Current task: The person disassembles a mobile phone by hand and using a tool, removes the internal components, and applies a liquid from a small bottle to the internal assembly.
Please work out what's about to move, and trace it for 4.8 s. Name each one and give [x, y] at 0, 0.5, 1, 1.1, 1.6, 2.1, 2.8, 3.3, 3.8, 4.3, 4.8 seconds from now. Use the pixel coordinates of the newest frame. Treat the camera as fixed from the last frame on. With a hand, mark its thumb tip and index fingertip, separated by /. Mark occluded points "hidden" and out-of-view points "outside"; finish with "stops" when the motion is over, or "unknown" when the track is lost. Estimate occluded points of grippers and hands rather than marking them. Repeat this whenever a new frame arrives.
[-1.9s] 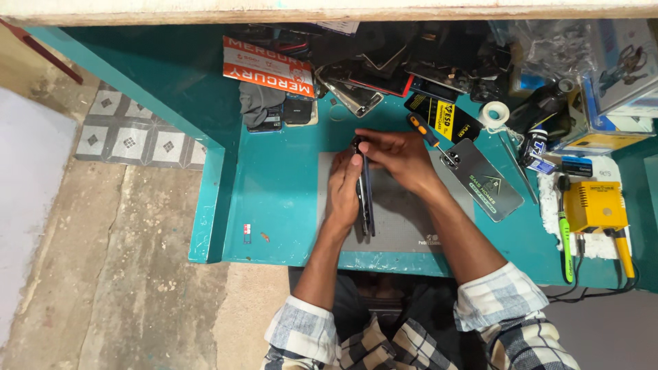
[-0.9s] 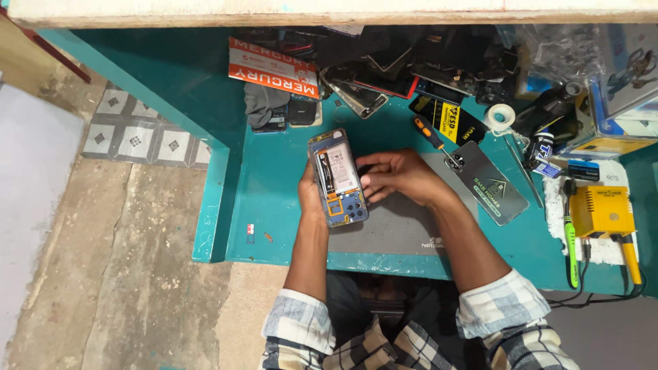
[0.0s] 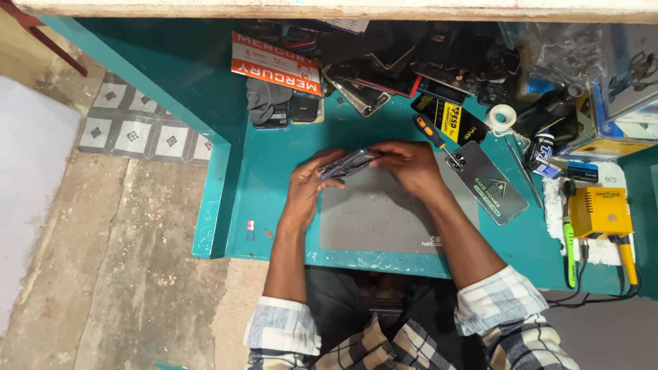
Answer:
smartphone with exposed battery: [349, 163] [360, 174] [372, 173] [372, 173] [356, 169] [330, 169] [326, 171] [332, 174] [353, 181] stops
blue phone midframe: [349, 164] [366, 177] hidden hidden hidden hidden hidden hidden hidden hidden hidden
left hand: [321, 165]/[337, 155] [342, 183]/[342, 166] [355, 178]/[331, 162] [355, 185]/[351, 170] [334, 164]/[339, 159] [309, 162]/[320, 152] [318, 167]/[313, 148] [324, 174]/[321, 150] [319, 163]/[339, 148] [321, 165]/[352, 154] [323, 165]/[342, 179]
right hand: [372, 162]/[371, 148] [385, 169]/[364, 152] [384, 174]/[368, 153] [388, 172]/[370, 152] [379, 167]/[364, 156] [369, 189]/[359, 188] [370, 196]/[365, 193] [368, 195]/[372, 203] [372, 168]/[371, 160] [374, 148]/[372, 150] [374, 169]/[372, 162]

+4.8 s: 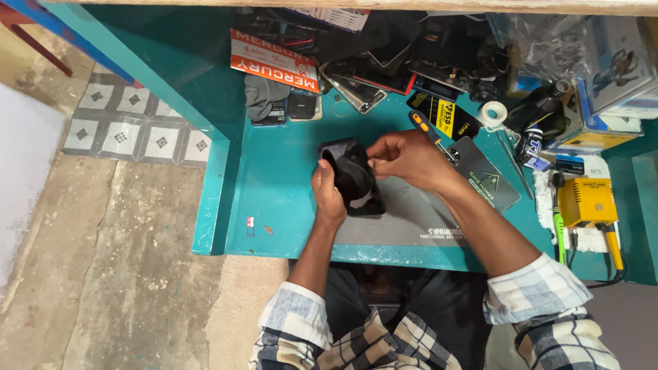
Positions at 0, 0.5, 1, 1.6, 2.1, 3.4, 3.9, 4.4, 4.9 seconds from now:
left hand: [321, 160]/[339, 175] [322, 164]/[337, 181] [322, 163]/[334, 183] [319, 161]/[330, 182] [319, 163]/[329, 184] [314, 150]/[331, 171] [317, 157]/[339, 148] [316, 158]/[337, 162] [331, 160]/[348, 149]
right hand: [371, 164]/[369, 158] [371, 159]/[371, 159] [373, 173]/[369, 162] [377, 187]/[372, 173] [377, 190]/[371, 175] [382, 205]/[381, 179] [369, 214]/[379, 201] [360, 207]/[373, 192] [371, 198]/[376, 185]

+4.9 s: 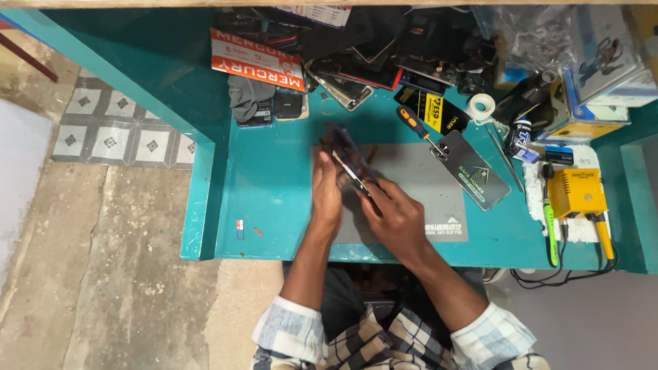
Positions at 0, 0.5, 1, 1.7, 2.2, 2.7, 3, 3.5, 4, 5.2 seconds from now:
smartphone with exposed battery: [350, 173] [355, 191] [355, 201] [357, 206] [356, 200] [327, 179] [317, 179] [326, 190] [322, 189] [332, 193]
blue phone midframe: [354, 168] [356, 185] [355, 199] [357, 205] [367, 183] [398, 138] [393, 142] [383, 148] [381, 152] [460, 166]
left hand: [321, 158]/[339, 146] [347, 211]/[330, 164] [347, 227]/[331, 174] [340, 226]/[332, 177] [347, 222]/[329, 172] [321, 204]/[291, 161] [313, 202]/[282, 162] [321, 213]/[297, 169] [316, 211]/[291, 166] [328, 215]/[305, 172]
right hand: [363, 195]/[367, 182] [383, 209]/[377, 197] [380, 227]/[369, 219] [382, 242]/[393, 160] [392, 218]/[411, 142] [403, 172]/[434, 119] [399, 173]/[428, 124] [391, 178]/[416, 130] [389, 177]/[404, 142] [460, 194]/[498, 161]

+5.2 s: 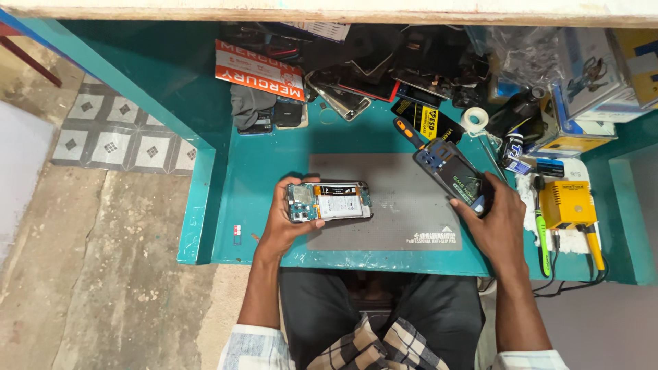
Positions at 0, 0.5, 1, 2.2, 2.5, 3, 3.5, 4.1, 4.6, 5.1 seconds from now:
smartphone with exposed battery: [328, 201] [330, 203] [330, 203] [308, 184] [304, 183] [285, 175] [281, 174] [316, 191] [362, 193] [359, 206]
blue phone midframe: [452, 177] [462, 173] [466, 177] stops
left hand: [324, 223]/[302, 181] [326, 225]/[304, 182] [326, 228]/[305, 184] [305, 207]/[272, 172] [301, 206]/[266, 173] [279, 203]/[245, 173] [274, 203]/[240, 175] [312, 217]/[283, 178] [350, 223]/[329, 173] [346, 235]/[331, 185]
right hand: [453, 205]/[489, 173] [456, 200]/[494, 174] [418, 218]/[438, 182] [366, 227]/[365, 224] [368, 221]/[368, 219] [347, 158]/[349, 152] [329, 160]/[330, 159] [363, 169]/[353, 154] [398, 215]/[397, 166] [392, 233]/[393, 185]

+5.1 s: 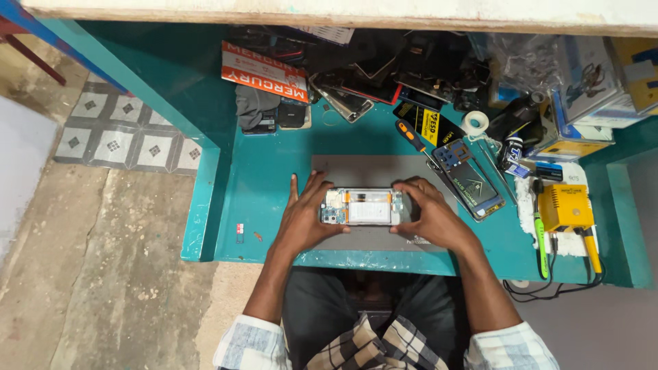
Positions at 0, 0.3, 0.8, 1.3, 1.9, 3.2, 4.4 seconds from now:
small dark bottle: [512, 117] [512, 117] [512, 117] [512, 117] [512, 117] [525, 117] [381, 164]
left hand: [348, 235]/[333, 185] [344, 239]/[331, 187] [346, 236]/[331, 186] [344, 235]/[331, 186] [346, 236]/[331, 187] [347, 233]/[333, 189] [345, 228]/[345, 197]
right hand: [393, 233]/[394, 186] [392, 241]/[392, 193] [349, 208]/[343, 196] [352, 209]/[345, 202] [376, 185]/[376, 160] [504, 117]/[561, 103] [376, 175]/[385, 143]

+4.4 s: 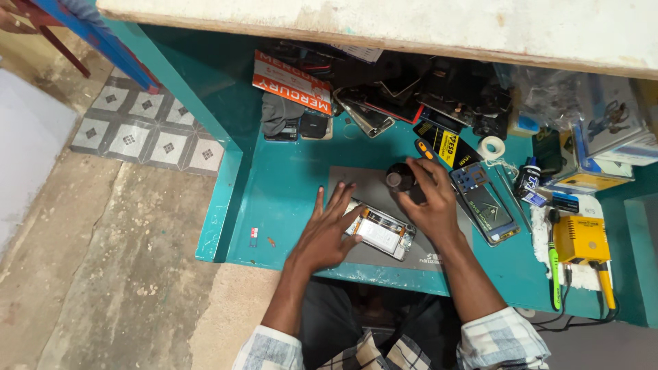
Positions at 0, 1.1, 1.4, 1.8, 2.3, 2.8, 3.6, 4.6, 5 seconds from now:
left hand: [360, 239]/[363, 208] [398, 277]/[405, 243] stops
right hand: [396, 190]/[409, 159] [395, 204]/[374, 188] [388, 210]/[372, 190] [389, 207]/[371, 193] [389, 204]/[370, 196] [390, 202]/[371, 193] [390, 200]/[373, 191] [390, 201]/[376, 188] [398, 199]/[379, 187]

